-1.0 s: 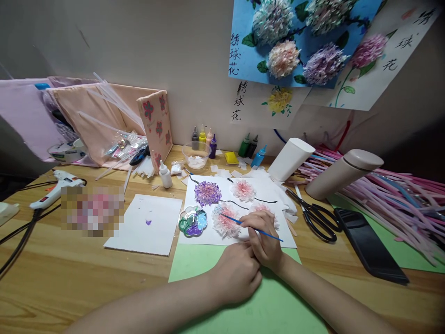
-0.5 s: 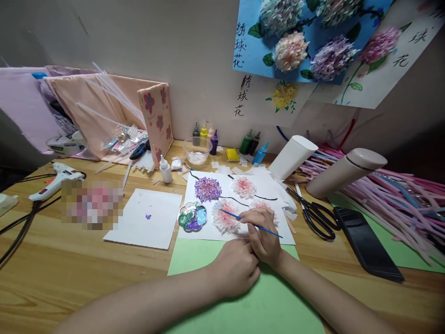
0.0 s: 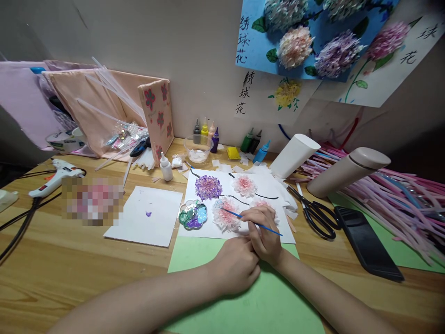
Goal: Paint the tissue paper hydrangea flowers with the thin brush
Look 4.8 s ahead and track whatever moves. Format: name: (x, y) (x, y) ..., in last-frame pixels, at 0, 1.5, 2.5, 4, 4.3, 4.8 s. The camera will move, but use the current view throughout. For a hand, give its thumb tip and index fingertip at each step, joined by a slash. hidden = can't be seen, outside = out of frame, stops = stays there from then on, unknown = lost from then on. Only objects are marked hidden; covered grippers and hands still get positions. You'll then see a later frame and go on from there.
thin blue paintbrush: (252, 222) (256, 226) (255, 225) (263, 224) (262, 223) (260, 221)

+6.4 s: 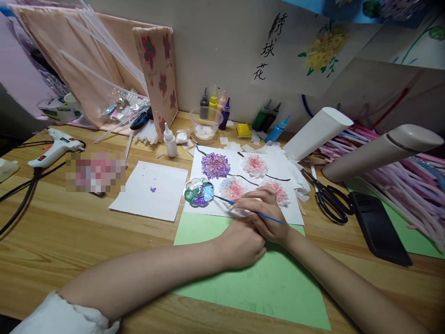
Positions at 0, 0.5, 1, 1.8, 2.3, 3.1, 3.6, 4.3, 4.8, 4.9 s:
thin blue paintbrush: (250, 210) (265, 207) (266, 205) (262, 205) (234, 192) (247, 194) stops
right hand: (250, 211)/(236, 207) (263, 209)/(249, 201) (264, 205)/(250, 198) (259, 205)/(246, 199) (233, 193)/(224, 196) (243, 192)/(236, 194) stops

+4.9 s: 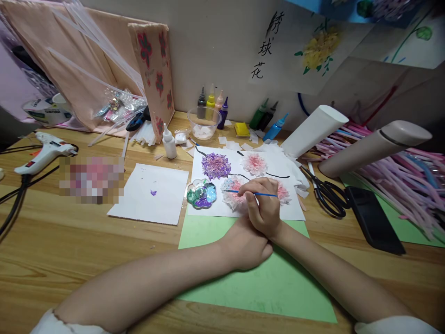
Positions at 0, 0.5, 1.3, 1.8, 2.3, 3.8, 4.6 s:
thin blue paintbrush: (251, 193) (252, 195) (252, 201) (244, 212) (251, 195) (252, 163) (249, 164)
right hand: (248, 193)/(241, 196) (247, 194)/(240, 195) (246, 201)/(237, 200) (241, 209)/(232, 209) (248, 196)/(240, 195) (252, 162)/(244, 169) (251, 161)/(243, 171)

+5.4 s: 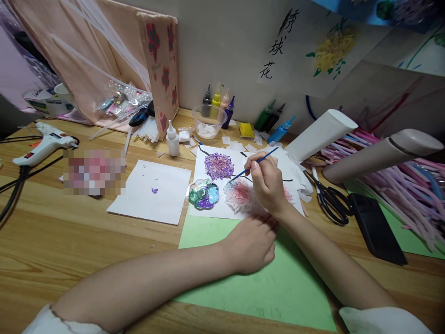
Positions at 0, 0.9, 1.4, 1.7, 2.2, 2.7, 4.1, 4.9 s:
thin blue paintbrush: (253, 165) (267, 157) (265, 158) (268, 156) (268, 154) (266, 155) (256, 167) (282, 201)
left hand: (279, 246)/(276, 233) (279, 245)/(281, 223) (279, 246)/(281, 222) (279, 246)/(281, 223) (279, 246)/(282, 223) (279, 246)/(282, 223) (277, 245)/(280, 228) (275, 248)/(279, 244)
right hand: (254, 162)/(247, 172) (269, 155)/(260, 165) (268, 152)/(259, 164) (269, 150)/(260, 161) (270, 149)/(262, 159) (265, 152)/(258, 163) (259, 165)/(247, 173) (279, 203)/(268, 198)

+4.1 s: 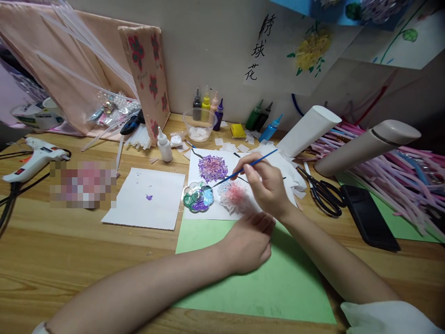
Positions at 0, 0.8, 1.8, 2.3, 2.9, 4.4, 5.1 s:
thin blue paintbrush: (244, 168) (274, 199) (272, 202) (273, 202) (270, 201) (249, 199) (272, 196)
left hand: (273, 242)/(275, 226) (271, 246)/(276, 241) (271, 246)/(272, 242) (270, 246)/(271, 243) (271, 245)/(271, 243) (272, 250)/(274, 234) (269, 245)/(267, 245)
right hand: (247, 166)/(237, 174) (271, 201)/(260, 197) (268, 203)/(259, 198) (269, 203)/(260, 199) (268, 201)/(258, 199) (247, 200)/(236, 201) (268, 196)/(260, 195)

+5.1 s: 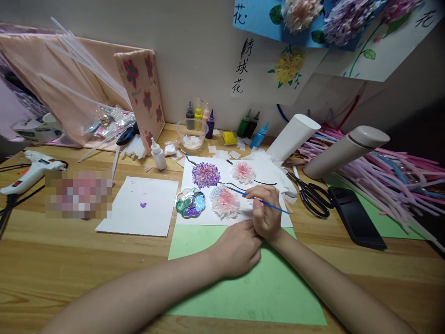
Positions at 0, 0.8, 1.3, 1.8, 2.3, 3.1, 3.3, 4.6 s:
thin blue paintbrush: (259, 200) (238, 213) (262, 206) (263, 202) (262, 200) (257, 202) (257, 201) (234, 211)
right hand: (255, 200)/(248, 199) (239, 215)/(228, 212) (257, 205)/(247, 202) (261, 200)/(252, 199) (260, 200)/(251, 198) (254, 201)/(246, 199) (254, 201)/(245, 200) (236, 212)/(225, 209)

